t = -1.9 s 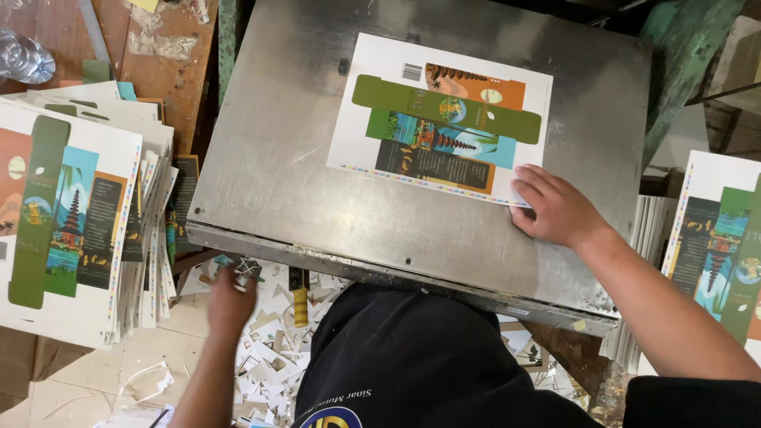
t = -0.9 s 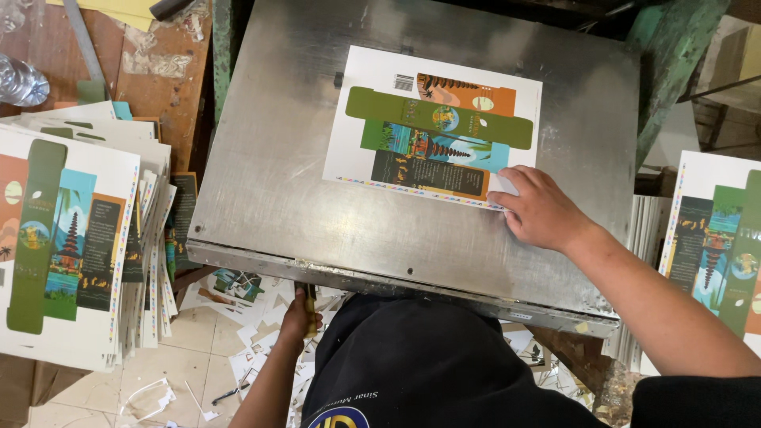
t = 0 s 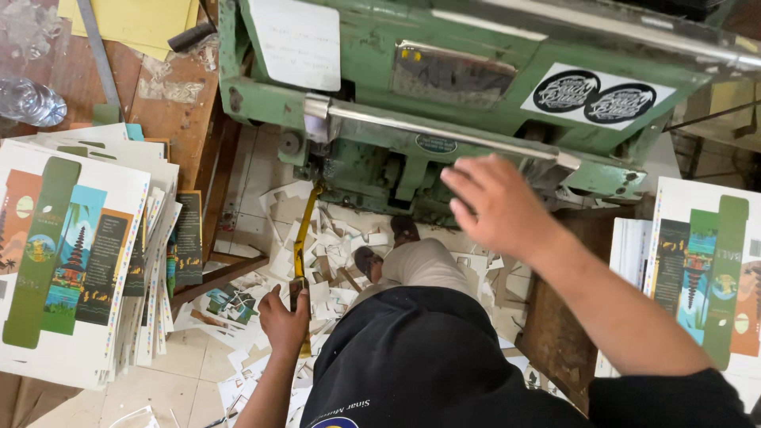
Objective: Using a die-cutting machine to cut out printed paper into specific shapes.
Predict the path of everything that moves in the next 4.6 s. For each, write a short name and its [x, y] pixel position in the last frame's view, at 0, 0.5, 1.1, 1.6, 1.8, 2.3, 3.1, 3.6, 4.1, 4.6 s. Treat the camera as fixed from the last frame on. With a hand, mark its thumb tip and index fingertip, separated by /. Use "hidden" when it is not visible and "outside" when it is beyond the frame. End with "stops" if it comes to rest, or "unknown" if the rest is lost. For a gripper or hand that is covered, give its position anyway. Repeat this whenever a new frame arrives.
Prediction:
printed carton sheets with green and orange design: hidden hidden [445, 94] [435, 157] [434, 156] [455, 171] [451, 189] [458, 197] [492, 216] [515, 230]
steel press platen: hidden hidden [428, 142] [416, 176] stops
yellow-handled machine lever: [302, 319] [324, 284] stops
left hand: [305, 300]/[280, 293] [361, 258]/[338, 226] [352, 232]/[308, 211] [341, 311]/[310, 286] [346, 244]/[322, 222] [360, 205]/[342, 199] [371, 199]/[354, 202] [363, 218]/[370, 207] [340, 251]/[345, 221] [344, 271]/[346, 232]
right hand: [456, 211]/[443, 181] [448, 300]/[443, 277] [453, 285]/[448, 256] [526, 178]/[533, 181] [523, 176]/[530, 185] [534, 198]/[548, 181] [529, 217]/[539, 199] [531, 213]/[567, 189] [663, 247]/[630, 231] [742, 270]/[720, 244]

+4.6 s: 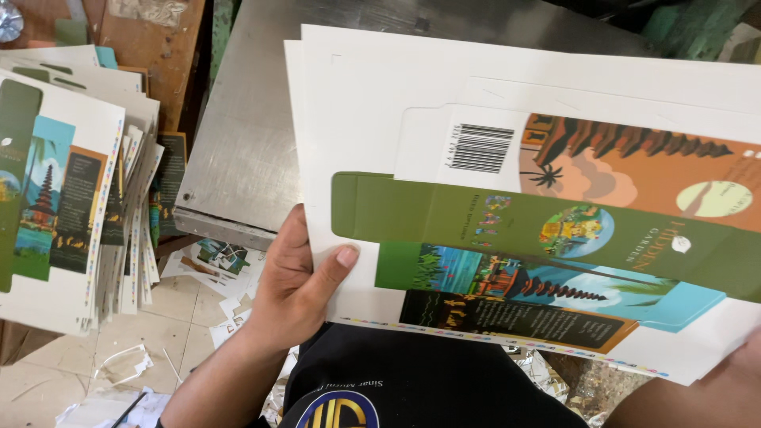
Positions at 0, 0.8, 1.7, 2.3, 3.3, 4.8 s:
printed carton sheets with green and orange design: [553, 220] [518, 216] [465, 174] [456, 95] [449, 88] [457, 82]
left hand: [351, 257]/[354, 210] [293, 231]/[287, 184] [343, 200]/[339, 186] [367, 185]/[349, 123] [354, 69]/[356, 43] [415, 36]/[419, 37]
right hand: outside outside [552, 231]/[549, 225] [515, 223]/[534, 182] [519, 229]/[530, 189] [397, 80]/[425, 39]

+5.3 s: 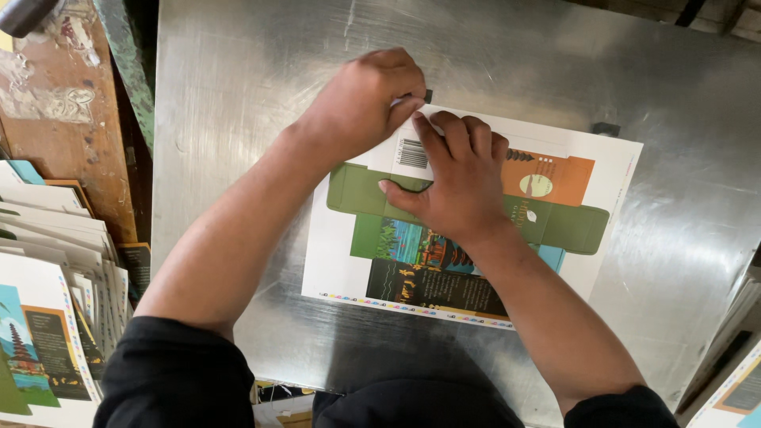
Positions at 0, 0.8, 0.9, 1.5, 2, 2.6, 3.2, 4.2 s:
printed carton sheets with green and orange design: [473, 214] [472, 212] [474, 211] [472, 213] [474, 211] [473, 209] [473, 209] [462, 250]
left hand: [413, 104]/[410, 111] [416, 98]/[413, 106] [409, 102]/[407, 110] [414, 100]/[411, 104] [398, 105]/[415, 98] [378, 155]/[370, 135] [418, 102]/[413, 101] [442, 413]/[441, 349]
right hand: [382, 190]/[420, 128] [383, 190]/[418, 128] [383, 191]/[420, 130] [383, 190]/[419, 129] [383, 190]/[420, 128] [380, 191]/[420, 123] [379, 196]/[432, 114] [472, 276]/[491, 230]

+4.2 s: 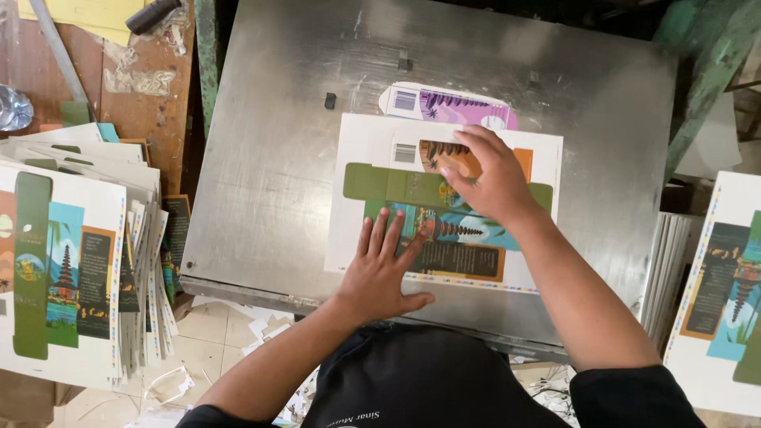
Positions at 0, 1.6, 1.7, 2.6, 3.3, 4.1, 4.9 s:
printed carton sheets with green and orange design: [445, 200] hidden hidden [38, 275] stops
printed carton sheets with green and orange design: [743, 295] outside outside [436, 180] [434, 163] [431, 163] hidden
right hand: [447, 177]/[458, 140] [673, 371]/[685, 363] [687, 374]/[690, 368] [522, 262]/[522, 242] [519, 257]/[505, 231] [520, 256]/[499, 233] [449, 292]/[438, 256]

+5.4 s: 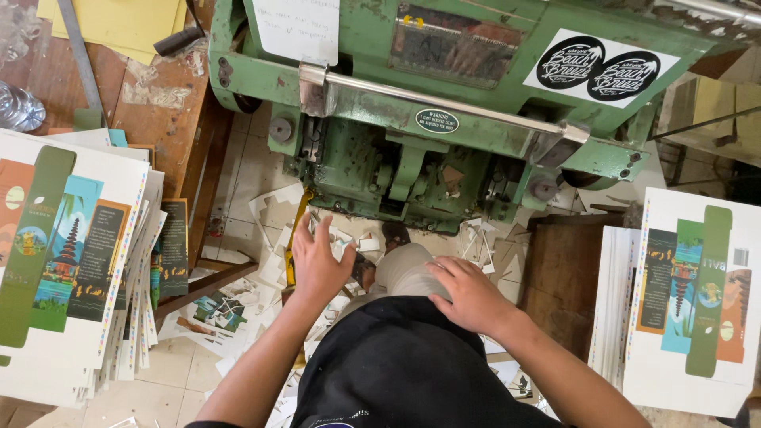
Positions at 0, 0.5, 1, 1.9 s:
printed carton sheets with green and orange design: hidden [439, 105] [427, 158] [502, 194]
steel press platen: hidden [423, 131] [411, 185] [411, 185]
left hand: [353, 254]/[329, 223] [336, 223]/[298, 186] [332, 324]/[291, 299] [339, 214]/[338, 198]
right hand: [434, 305]/[429, 273] [538, 225]/[549, 192] [511, 207]/[510, 199] [649, 274]/[669, 230]

